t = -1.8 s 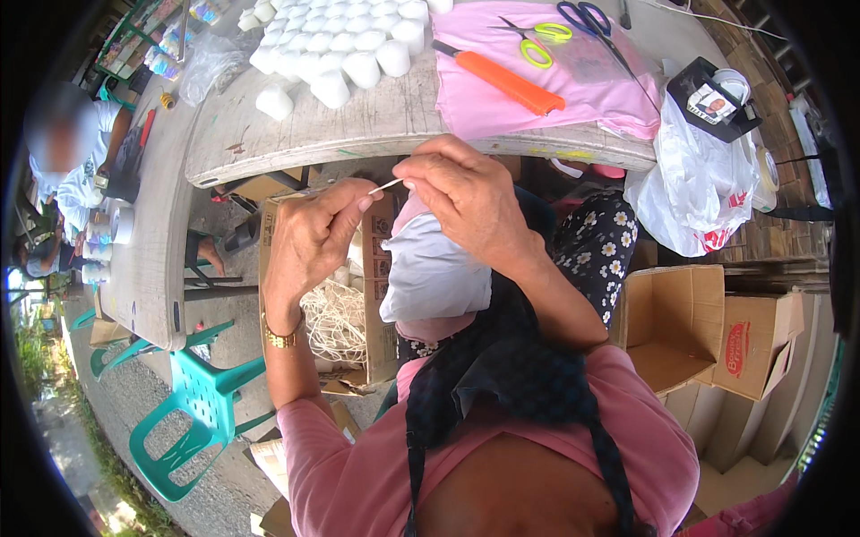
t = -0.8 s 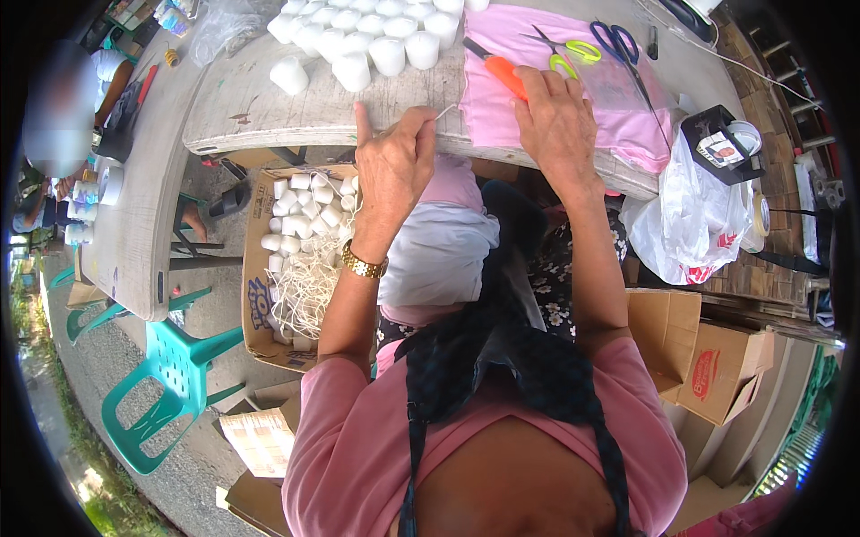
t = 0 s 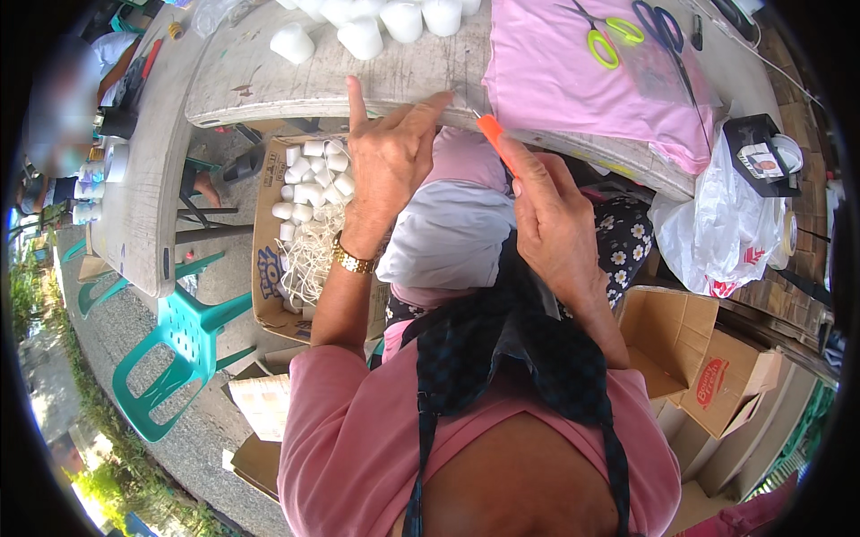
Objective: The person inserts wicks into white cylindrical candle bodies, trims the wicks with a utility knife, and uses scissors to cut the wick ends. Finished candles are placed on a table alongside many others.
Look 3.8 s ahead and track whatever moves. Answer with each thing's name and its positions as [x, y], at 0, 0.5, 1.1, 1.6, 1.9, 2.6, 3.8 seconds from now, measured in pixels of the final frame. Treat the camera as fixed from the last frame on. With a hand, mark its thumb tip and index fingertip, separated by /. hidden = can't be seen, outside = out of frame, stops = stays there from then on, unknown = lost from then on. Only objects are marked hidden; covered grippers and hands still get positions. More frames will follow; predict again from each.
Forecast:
orange utility knife: [497, 140] [474, 135] [471, 141] [485, 142] [594, 55] [603, 78] [603, 78]
long white wick string: [460, 93] [442, 92] [444, 96] [411, 105] [422, 129] [495, 191] [490, 233]
left hand: [425, 117]/[448, 92] [401, 120]/[428, 90] [411, 119]/[438, 93] [402, 120]/[409, 95] [412, 145]/[411, 137] [432, 98]/[442, 70] [495, 241]/[505, 222]
right hand: [516, 188]/[506, 132] [501, 189]/[486, 133] [498, 196]/[483, 134] [526, 179]/[505, 133] [613, 86]/[606, 51] [510, 205]/[493, 209] [494, 239]/[485, 234]

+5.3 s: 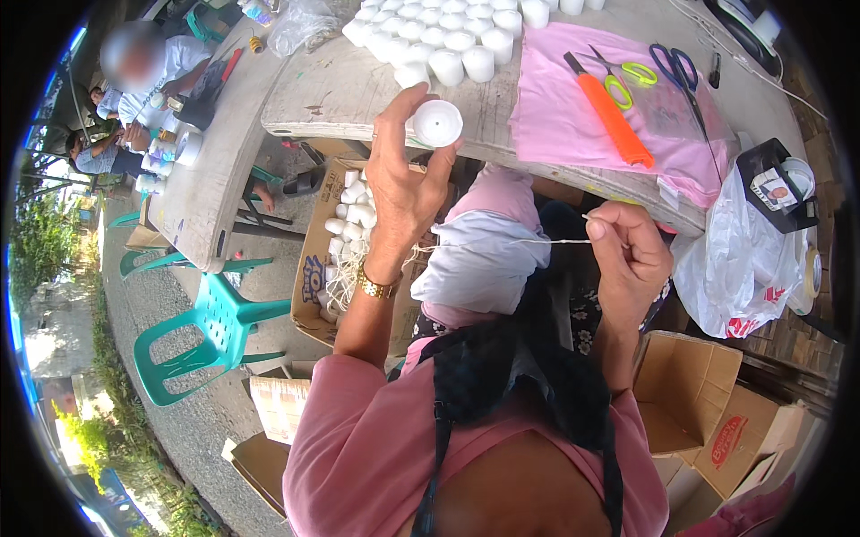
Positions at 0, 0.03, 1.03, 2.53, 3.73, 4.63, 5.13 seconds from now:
white cylindrical candle: [437, 124] [449, 139] [463, 189] [428, 208] [405, 209] [436, 252] [446, 249]
long white wick string: [564, 242] [559, 244] [495, 201] [490, 222] [441, 232] [443, 219] [464, 218]
left hand: [447, 133]/[414, 84] [459, 149]/[431, 97] [457, 207]/[483, 164] [451, 239]/[429, 160] [399, 197]/[408, 167] [436, 216]/[462, 226] [445, 216]/[465, 226]
right hand: [591, 229]/[598, 221] [582, 224]/[590, 217] [505, 206]/[506, 197] [491, 228]/[493, 218] [447, 246]/[441, 243] [448, 234]/[440, 216] [477, 208]/[486, 203]

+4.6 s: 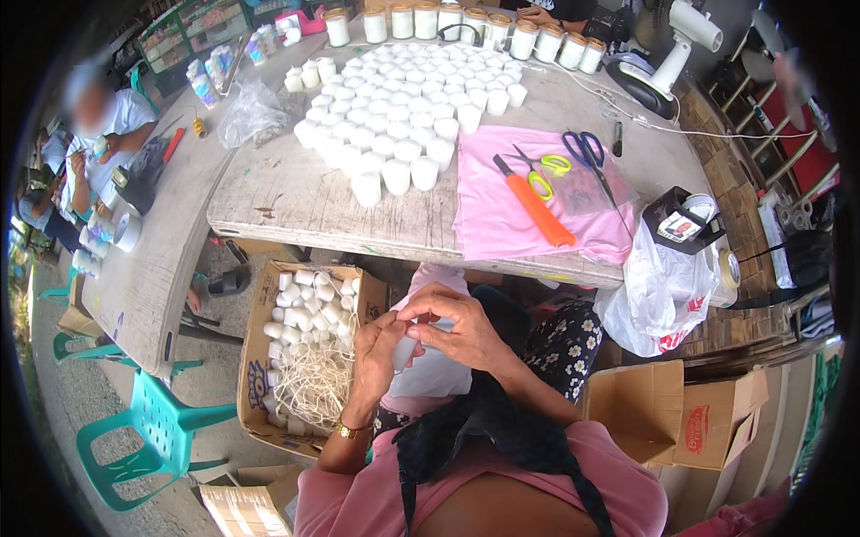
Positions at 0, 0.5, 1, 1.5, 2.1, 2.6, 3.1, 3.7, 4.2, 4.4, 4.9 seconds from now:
white cylindrical candle: [402, 350] [409, 346] [414, 341] [404, 344] [409, 316] [424, 312] [390, 315] [410, 308] [422, 299] [423, 307] [422, 343]
long white wick string: [403, 320] [422, 316] [425, 308] [431, 318] [445, 290] [460, 284] [426, 293] [429, 280] [458, 275] [462, 283] [462, 314]
left hand: [396, 318]/[417, 324] [404, 317]/[421, 323] [417, 319]/[422, 307] [427, 330]/[426, 318] [430, 299]/[430, 299] [449, 288]/[453, 289] [415, 294]/[416, 293] [423, 289]/[418, 281] [451, 284]/[451, 282] [456, 296]/[455, 290] [446, 329]/[469, 304]
right hand: [411, 333]/[402, 317] [433, 306]/[441, 301] [438, 316]/[444, 314] [434, 315]/[441, 314] [441, 301]/[443, 293] [460, 296]/[473, 289] [432, 296]/[437, 292] [435, 282]/[437, 273] [464, 286]/[470, 276] [468, 290]/[473, 282] [478, 293]/[480, 285]

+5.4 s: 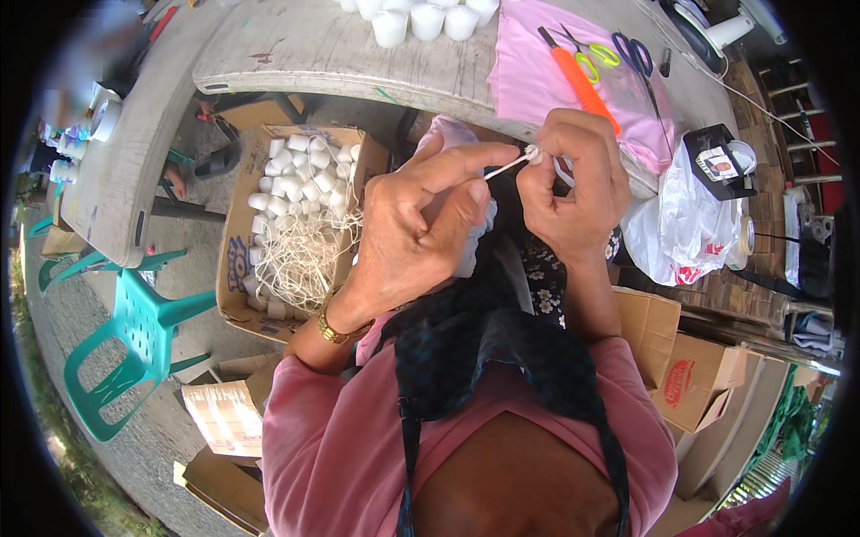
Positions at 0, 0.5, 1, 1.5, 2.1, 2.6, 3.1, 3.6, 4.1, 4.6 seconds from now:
white cylindrical candle: [441, 208] [432, 190] [424, 176] [440, 185] [436, 207] [509, 208] [488, 290] [465, 310] [474, 304] [503, 248]
long white wick string: [508, 165] [504, 151] [497, 155] [497, 176] [496, 199] [590, 164] [582, 191] [577, 202] [561, 227] [610, 216]
left hand: [475, 192]/[507, 161] [468, 158]/[473, 151] [476, 143]/[476, 151] [481, 205]/[457, 128] [450, 217]/[465, 168] [431, 146]/[529, 162] [418, 311]/[523, 266] [380, 328]/[510, 296] [435, 306]/[520, 299] [448, 226]/[550, 249]
right hand: [537, 158]/[543, 143] [520, 160]/[526, 140] [513, 166]/[526, 155] [448, 210]/[446, 165] [536, 198]/[513, 209] [593, 164]/[594, 142] [598, 218]/[594, 196] [591, 232]/[589, 219] [581, 239]/[544, 255] [615, 204]/[590, 196]

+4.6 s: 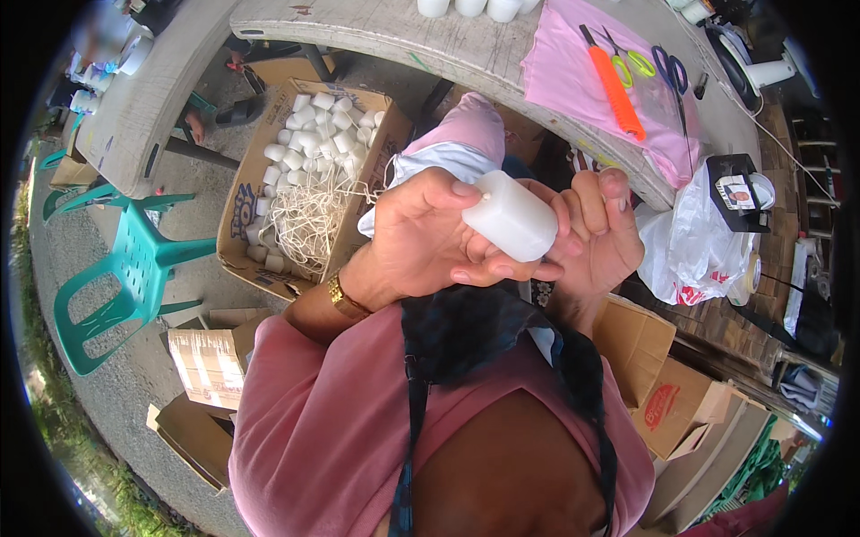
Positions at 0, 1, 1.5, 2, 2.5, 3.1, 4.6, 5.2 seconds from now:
orange utility knife: [613, 86] [613, 86] [613, 86] [608, 79] [603, 71] [490, 108] [473, 82] [478, 94]
white cylindrical candle: [511, 216] [497, 289] [359, 152] [407, 72] [468, 85] [430, 76] [436, 78] [388, 65]
long white wick string: [622, 203] [586, 256] [486, 144] [518, 26] [510, 65] [478, 49] [477, 47] [423, 95]
left hand: [459, 183]/[557, 228] [474, 279]/[537, 297] [343, 135]/[390, 105] [424, 78]/[415, 44] [484, 92]/[488, 67] [444, 88]/[440, 55] [445, 79]/[451, 53] [367, 48]/[406, 41]
right hand: [627, 196]/[605, 181] [604, 277]/[564, 283] [545, 183]/[538, 186] [579, 2]/outside [606, 96]/[615, 68] [502, 153]/[501, 99] [477, 138]/[478, 83] [493, 138]/[489, 87]

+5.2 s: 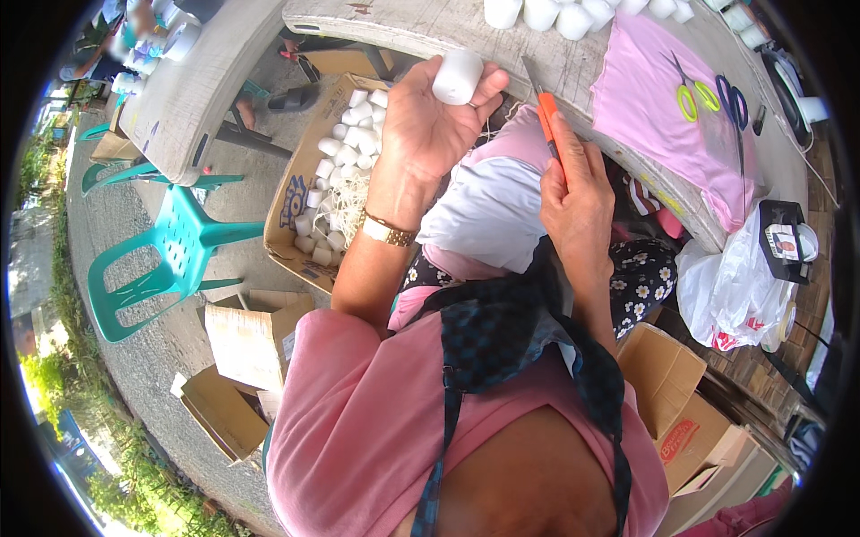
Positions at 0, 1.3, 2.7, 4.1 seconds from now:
orange utility knife: [550, 121] [550, 119] [634, 68] [634, 68]
white cylindrical candle: [457, 77] [430, 96] [480, 116] [448, 106]
long white wick string: [494, 118] [476, 100] [332, 164] [332, 164]
thin metal rod: [743, 185] [743, 185] [755, 185] [539, 141]
left hand: [436, 57]/[476, 53] [412, 82]/[436, 77] [515, 141]/[508, 95] [449, 112]/[459, 82]
right hand: [559, 164]/[560, 112] [554, 168]/[566, 116] [764, 180]/[758, 177] [648, 235]/[621, 184]

